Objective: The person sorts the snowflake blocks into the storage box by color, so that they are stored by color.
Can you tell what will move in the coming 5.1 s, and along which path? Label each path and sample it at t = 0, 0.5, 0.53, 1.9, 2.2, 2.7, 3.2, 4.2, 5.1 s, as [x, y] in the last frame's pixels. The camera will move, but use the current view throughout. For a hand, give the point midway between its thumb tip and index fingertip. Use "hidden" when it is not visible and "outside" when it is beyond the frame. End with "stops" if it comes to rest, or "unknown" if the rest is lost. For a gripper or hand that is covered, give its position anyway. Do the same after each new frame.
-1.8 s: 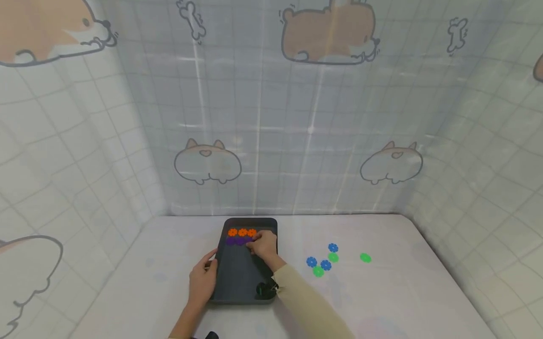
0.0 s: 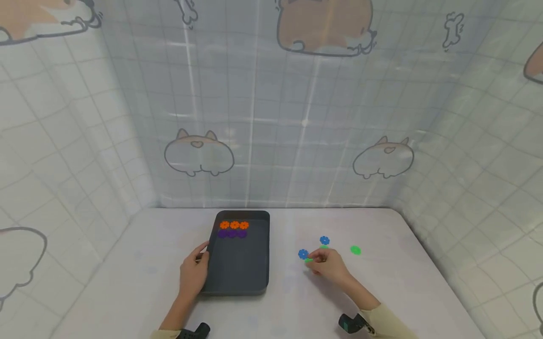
green snowflake block: [309, 262] [309, 262] [309, 262] [306, 266] [301, 268] [284, 257] [258, 246] [231, 244] [227, 244]
right hand: [301, 264] [309, 268] [309, 268] [299, 269] [294, 266] [276, 254] [251, 243] [222, 240] [218, 242]

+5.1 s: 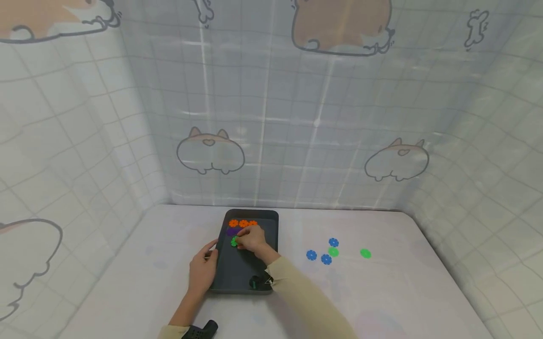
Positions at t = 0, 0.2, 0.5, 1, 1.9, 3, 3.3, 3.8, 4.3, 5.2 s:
right hand: [227, 240] [226, 240] [226, 241] [224, 241] [223, 242] [222, 242] [227, 237] [258, 253] [301, 255] [334, 255]

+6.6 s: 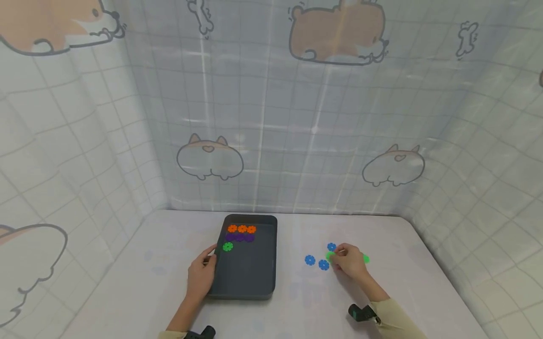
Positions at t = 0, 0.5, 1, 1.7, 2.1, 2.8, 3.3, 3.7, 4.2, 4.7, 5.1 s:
green snowflake block: [330, 256] [314, 254] [297, 250] [269, 245] [258, 246] [240, 248] stops
right hand: [327, 258] [308, 253] [291, 248] [263, 244] [250, 245] [232, 245] stops

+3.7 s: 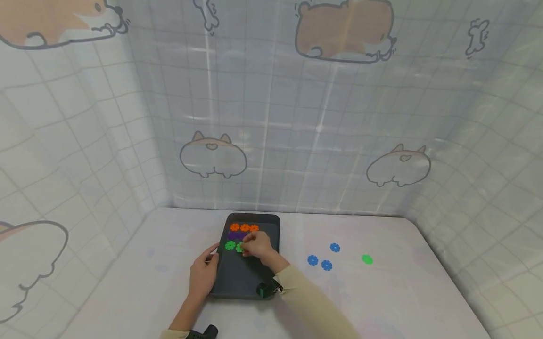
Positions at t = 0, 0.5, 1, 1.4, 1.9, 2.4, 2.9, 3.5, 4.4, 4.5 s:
right hand: [233, 246] [232, 247] [232, 247] [232, 247] [232, 246] [232, 247] [232, 248] [234, 245] [269, 238] [278, 237]

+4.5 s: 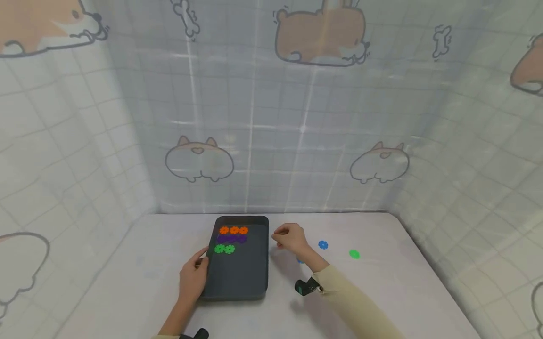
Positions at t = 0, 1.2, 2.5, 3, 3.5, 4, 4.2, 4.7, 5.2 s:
green snowflake block: [355, 254] [355, 254] [344, 257] [314, 261] [288, 266] [264, 266] [258, 264] [244, 258] [240, 244]
right hand: [266, 237] [343, 246] [340, 255] [308, 260] [280, 265] [257, 264] [250, 261] [236, 256] [232, 243]

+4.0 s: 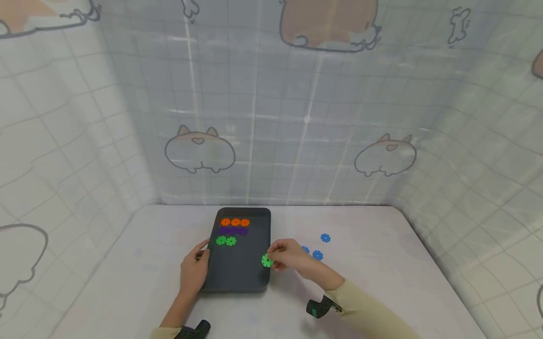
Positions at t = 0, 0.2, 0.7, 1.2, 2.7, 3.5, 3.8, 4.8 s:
green snowflake block: [266, 261] [260, 258] [245, 253] [241, 238] stops
right hand: [259, 259] [252, 255] [237, 250] [233, 236] [232, 239] stops

